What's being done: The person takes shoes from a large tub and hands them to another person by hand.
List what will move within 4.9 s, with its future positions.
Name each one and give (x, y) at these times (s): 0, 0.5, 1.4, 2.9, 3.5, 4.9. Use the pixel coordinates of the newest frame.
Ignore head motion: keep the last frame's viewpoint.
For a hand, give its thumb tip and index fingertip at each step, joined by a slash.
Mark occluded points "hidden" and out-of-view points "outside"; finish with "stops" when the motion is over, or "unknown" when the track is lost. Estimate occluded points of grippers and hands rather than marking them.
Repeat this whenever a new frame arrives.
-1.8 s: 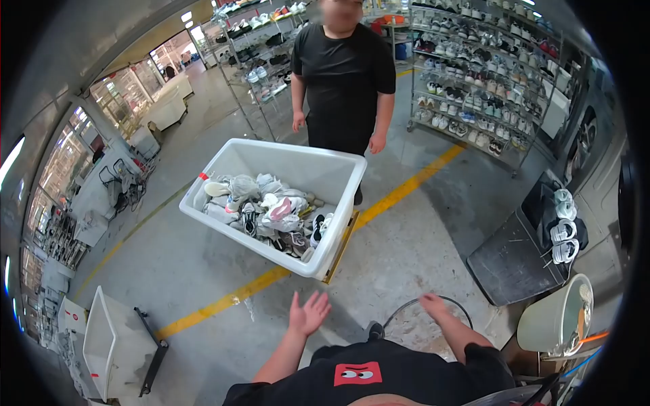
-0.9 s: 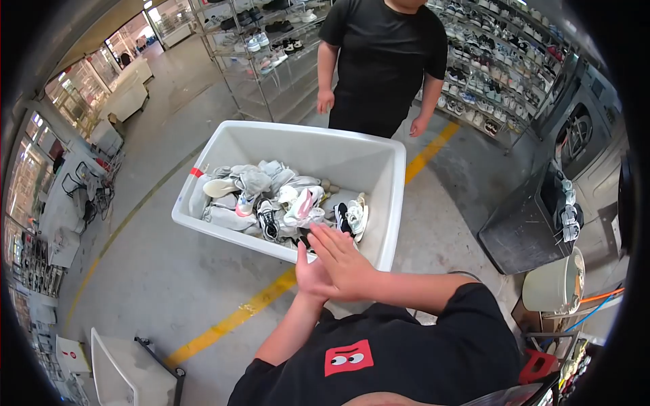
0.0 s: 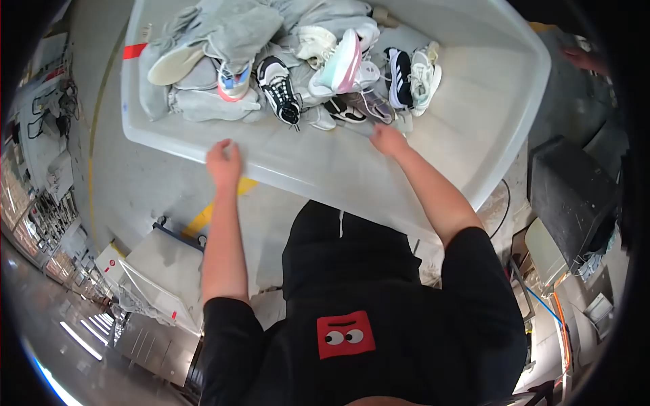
white sneaker with navy trim: (399, 122) (393, 138) (366, 146) (248, 101) (232, 109) (230, 113)
black canvas sneaker with white sole: (345, 110) (345, 110) (345, 110) (338, 116) (371, 129) (411, 132)
left hand: (234, 144)/(228, 140) (227, 133)/(229, 139) (228, 133)/(228, 135) (202, 135)/(179, 126) (212, 126)/(188, 115) (212, 127)/(188, 115)
right hand: (372, 136)/(376, 129) (338, 121)/(347, 123) (381, 149)/(383, 143) (351, 115)/(352, 115) (389, 142)/(389, 134) (378, 131)/(382, 128)

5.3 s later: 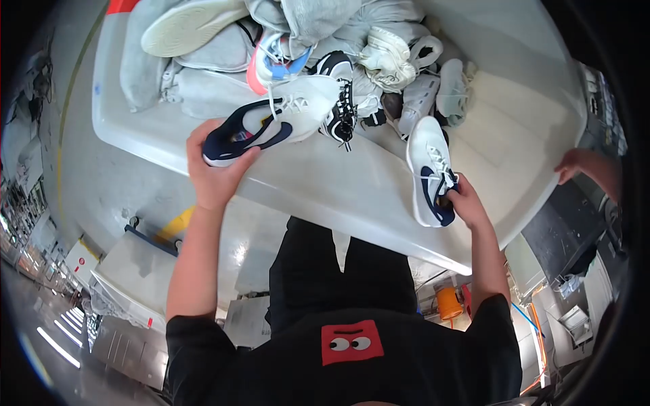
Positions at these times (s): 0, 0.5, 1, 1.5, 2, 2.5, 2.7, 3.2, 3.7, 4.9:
white sneaker with navy trim: (276, 117) (426, 245) (531, 341) (528, 330) (551, 384) hidden hidden hidden hidden hidden
white sneaker with navy trim: (431, 171) (454, 222) (540, 280) (572, 302) (582, 337) hidden hidden hidden hidden hidden
grey cloth bundle: (364, 91) (364, 91) (364, 91) (364, 91) (364, 91) (364, 91) (364, 91) (364, 91) (366, 92) (517, 115)
left hand: (254, 150)/(214, 119) (369, 321)/(296, 307) (460, 377)/(494, 358) (476, 364)/(483, 352) outside/(537, 401) unknown
right hand: (448, 193)/(445, 178) (448, 270)/(467, 229) (510, 316)/(528, 293) (491, 364)/(555, 304) (556, 363)/(593, 318) unknown

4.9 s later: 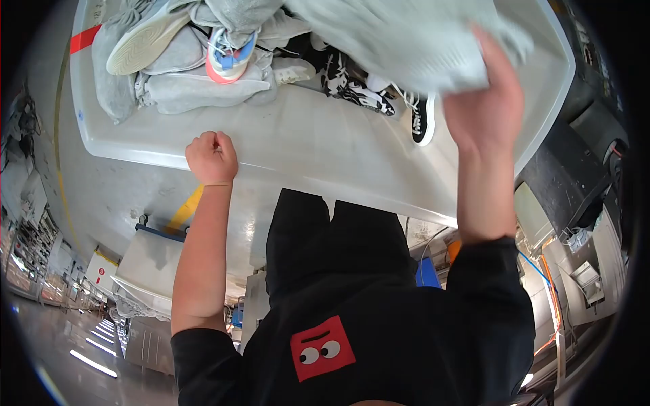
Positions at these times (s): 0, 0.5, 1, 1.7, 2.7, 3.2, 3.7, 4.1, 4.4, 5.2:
black and white chunky sneaker: (335, 73) (335, 73) (331, 67) (336, 112) (307, 203) (270, 352) (221, 386) (183, 388) (195, 393) (458, 111)
black and white chunky sneaker: (370, 98) (370, 98) (372, 97) (431, 141) (375, 216) (376, 354) outside outside (176, 335) (546, 114)
left hand: (221, 134)/(221, 146) (233, 127)/(228, 134) (342, 78)/(317, 71) (333, 103)/(319, 91) (288, 231)/(286, 197) (244, 372)/(298, 361) (258, 394)/(192, 394) (244, 391)/(185, 393) (247, 399)/(197, 402) (239, 316)/(227, 299)
right hand: (485, 40)/(455, 13) (375, 117)/(381, 113) (358, 100)/(366, 82) (430, 150)/(416, 137) (373, 245)/(390, 211) (379, 365)/(382, 337) (351, 402)/outside (266, 389)/outside (267, 357)/(224, 369) (525, 209)/(497, 157)

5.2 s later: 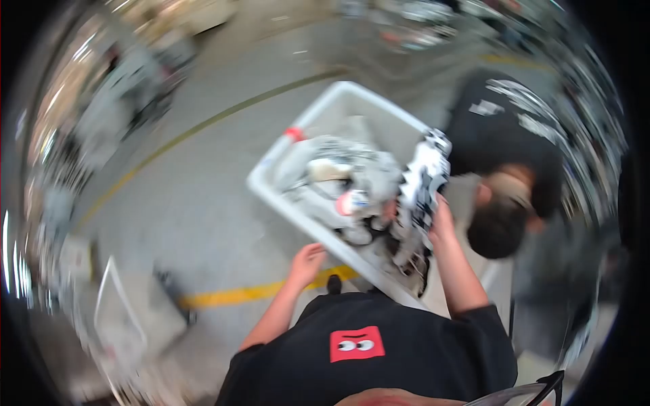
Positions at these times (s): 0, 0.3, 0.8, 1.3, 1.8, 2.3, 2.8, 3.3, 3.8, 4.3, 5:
black and white chunky sneaker: (418, 188) (442, 172) (429, 235) (472, 215) hidden hidden hidden hidden hidden hidden hidden
black and white chunky sneaker: (432, 178) (455, 179) (440, 237) (483, 210) hidden hidden hidden hidden hidden hidden hidden
black sneaker with tongue logo: hidden hidden hidden (380, 224) (380, 224) (371, 228) (417, 240) (411, 239) (409, 240) stops
two black sneakers: hidden hidden hidden hidden hidden hidden hidden (375, 200) (370, 208) (367, 209) (366, 220)
left hand: (323, 254)/(321, 246) (335, 249)/(333, 245) (329, 274)/(328, 269) (332, 217)/(331, 213) (334, 207)/(329, 211) (329, 207)/(329, 213) (368, 219)/(368, 218) (368, 211)/(372, 216) (379, 208)/(382, 207) (375, 209)/(374, 210) (382, 208)/(384, 208)
right hand: (433, 193)/(425, 189) (453, 184)/(441, 180) (441, 241)/(430, 238) (484, 211)/(476, 207) (425, 226)/(426, 229) (373, 227)/(381, 228) (416, 250)/(412, 246) (410, 249)/(408, 245) (408, 250)/(406, 247) stops

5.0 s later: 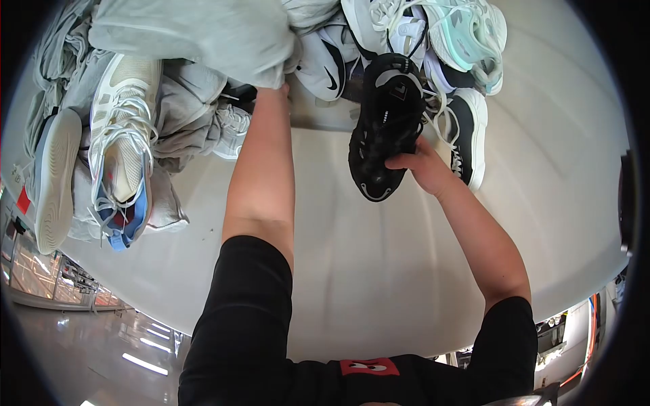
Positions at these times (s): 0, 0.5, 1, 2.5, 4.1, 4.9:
black sneaker with tongue logo: (386, 127) (399, 126) (411, 144) outside hidden hidden
two black sneakers: (240, 93) (236, 95) hidden (191, 316) hidden hidden
white sneaker with blue and pink sole: (122, 147) (122, 147) (122, 147) (122, 147) (122, 147) (125, 132)
grey towel: (188, 107) (188, 107) (188, 107) (188, 107) (188, 107) (182, 120)
left hand: (243, 48)/(257, 32) (245, 32)/(255, 22) (230, 35)/(246, 19) (180, 356)/(202, 348) unknown
right hand: (389, 164)/(384, 135) (403, 159)/(397, 129) (410, 175)/(407, 141) outside/(489, 362) unknown

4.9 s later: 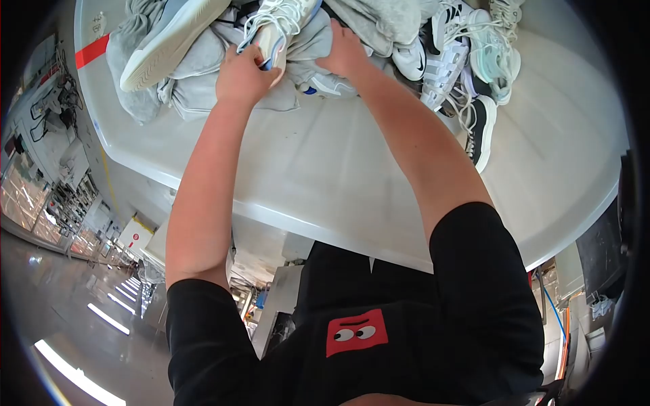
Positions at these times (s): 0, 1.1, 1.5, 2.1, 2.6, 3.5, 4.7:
white sneaker with blue and pink sole: (276, 28) (166, 99) (166, 99) (167, 100) (256, 49) (339, 16) (339, 16)
grey towel: (317, 46) outside hidden hidden hidden hidden hidden
light grey sneaker: (330, 83) (330, 83) (329, 61) (396, 113) (358, 81) (215, 105) (220, 104)
mint sneaker with pink sole: (493, 56) (493, 56) (493, 56) (493, 56) (493, 56) (482, 70) (335, 36)
white sneaker with black stripes and sole: (449, 22) (449, 22) (449, 22) (449, 22) (449, 22) (449, 22) (477, 46)
left hand: (273, 73)/(256, 65) (173, 145)/(160, 159) (177, 144)/(165, 156) (174, 144)/(160, 149) (361, 131)/(355, 114) (240, 166)/(209, 145) (254, 168)/(210, 148)
right hand: (316, 60)/(337, 25) outside (285, 65)/(312, 52) (382, 128)/(388, 127) (414, 157)/(418, 122) (470, 76)/(478, 88) (493, 58)/(492, 56)

